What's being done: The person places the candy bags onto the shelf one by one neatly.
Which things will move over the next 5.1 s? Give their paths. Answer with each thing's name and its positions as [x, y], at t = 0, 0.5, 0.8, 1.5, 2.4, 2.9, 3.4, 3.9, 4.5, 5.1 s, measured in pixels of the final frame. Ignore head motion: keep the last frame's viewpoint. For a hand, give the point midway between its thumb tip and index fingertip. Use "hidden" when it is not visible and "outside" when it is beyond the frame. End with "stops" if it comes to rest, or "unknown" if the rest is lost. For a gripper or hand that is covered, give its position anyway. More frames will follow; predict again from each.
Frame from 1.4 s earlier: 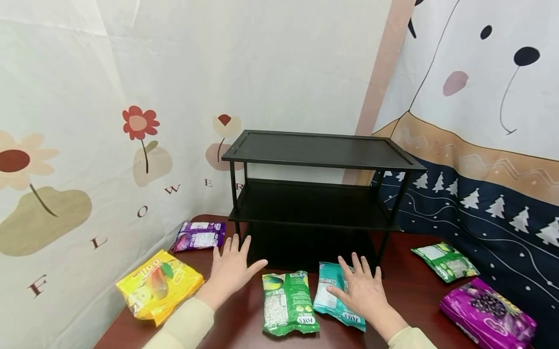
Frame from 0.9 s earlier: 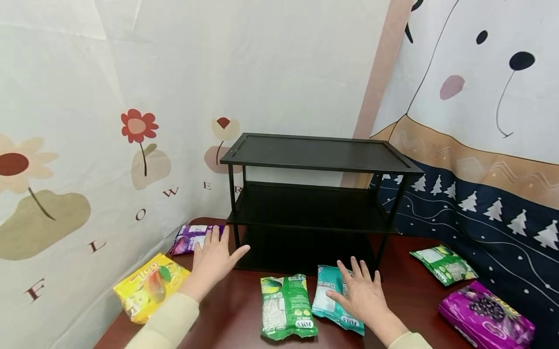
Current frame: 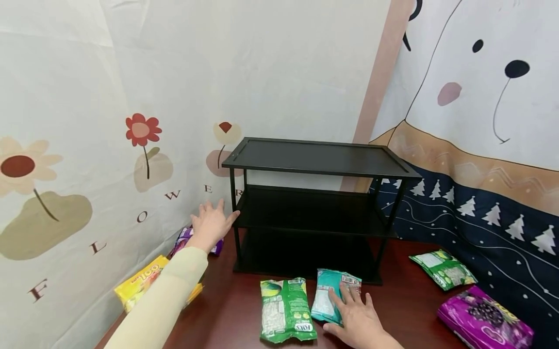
teal Fox's mint candy bag: [335, 297] [337, 297] [339, 300] [339, 303] [347, 307] [352, 312] [347, 322] stops
right hand: [320, 309] [325, 315] [326, 320] [329, 316] [335, 296] [336, 285] [336, 286] [343, 296] [351, 308] [346, 312]

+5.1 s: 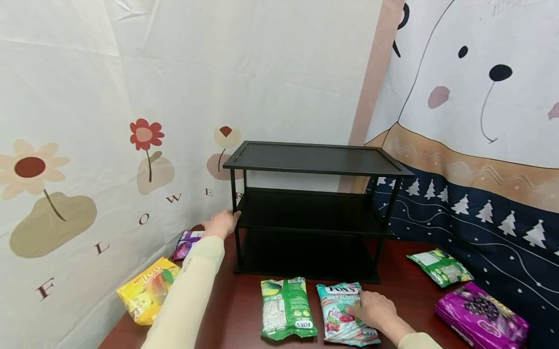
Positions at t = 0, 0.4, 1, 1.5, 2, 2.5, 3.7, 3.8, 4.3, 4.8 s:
teal Fox's mint candy bag: [345, 314] [345, 313] [346, 312] [346, 310] [348, 304] [344, 292] [339, 256] [338, 253] [339, 235] [345, 218]
right hand: [345, 309] [349, 306] [351, 308] [349, 301] [347, 293] [342, 284] [346, 255] [346, 253] [347, 236] [352, 219]

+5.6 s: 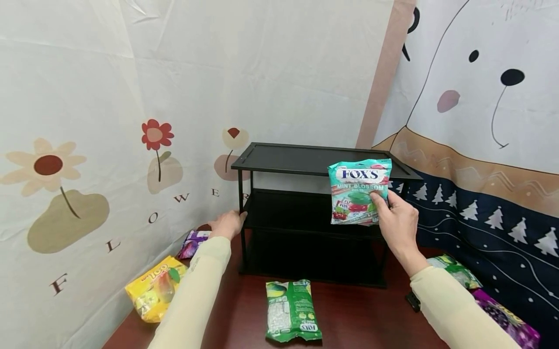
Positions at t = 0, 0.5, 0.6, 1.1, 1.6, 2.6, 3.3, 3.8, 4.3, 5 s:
teal Fox's mint candy bag: [359, 192] [361, 177] [362, 174] [366, 156] [366, 150] [357, 163] [356, 163] [356, 161] stops
right hand: [367, 192] [369, 175] [370, 172] [374, 152] [374, 142] [360, 152] [351, 173] [350, 172] [346, 174] [340, 177]

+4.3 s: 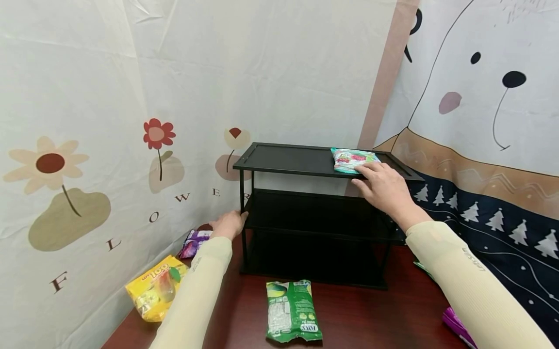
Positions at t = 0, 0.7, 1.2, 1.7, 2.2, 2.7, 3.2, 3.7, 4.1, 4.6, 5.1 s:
right hand: [348, 175] [342, 178] [342, 179] [347, 177] [369, 170] [396, 170] [408, 183] [395, 211] [389, 223] stops

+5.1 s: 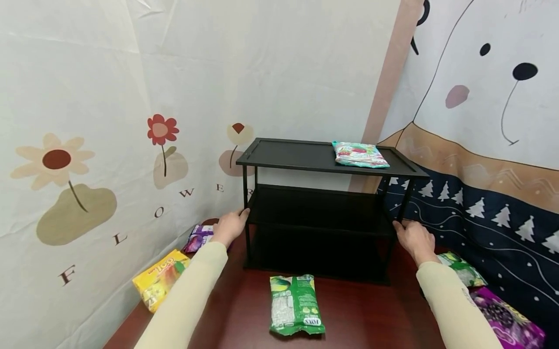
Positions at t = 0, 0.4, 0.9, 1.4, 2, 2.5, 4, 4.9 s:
green Fox's fruit candy bag: [295, 304] [295, 304] [295, 304] [295, 304] [301, 305] [310, 302] [291, 297] [292, 297]
left hand: [237, 208] [234, 215] [235, 247] [254, 275] [277, 299] [287, 295] [270, 274] [285, 297]

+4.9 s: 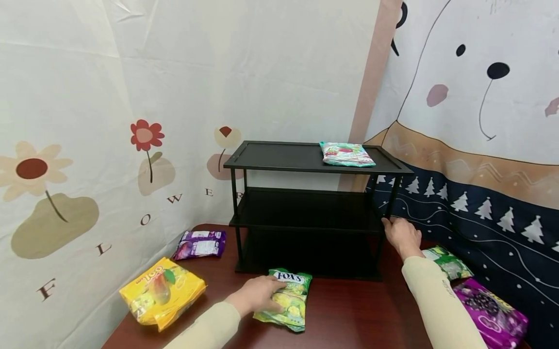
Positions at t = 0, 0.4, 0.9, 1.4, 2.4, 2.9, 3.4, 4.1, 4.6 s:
green Fox's fruit candy bag: [285, 300] [286, 300] [286, 300] [285, 300] [291, 306] [292, 305] [298, 298] [306, 274] [304, 246]
left hand: [278, 300] [276, 293] [260, 288] [265, 291] [274, 291] [276, 290] [282, 282] [286, 263] [281, 237]

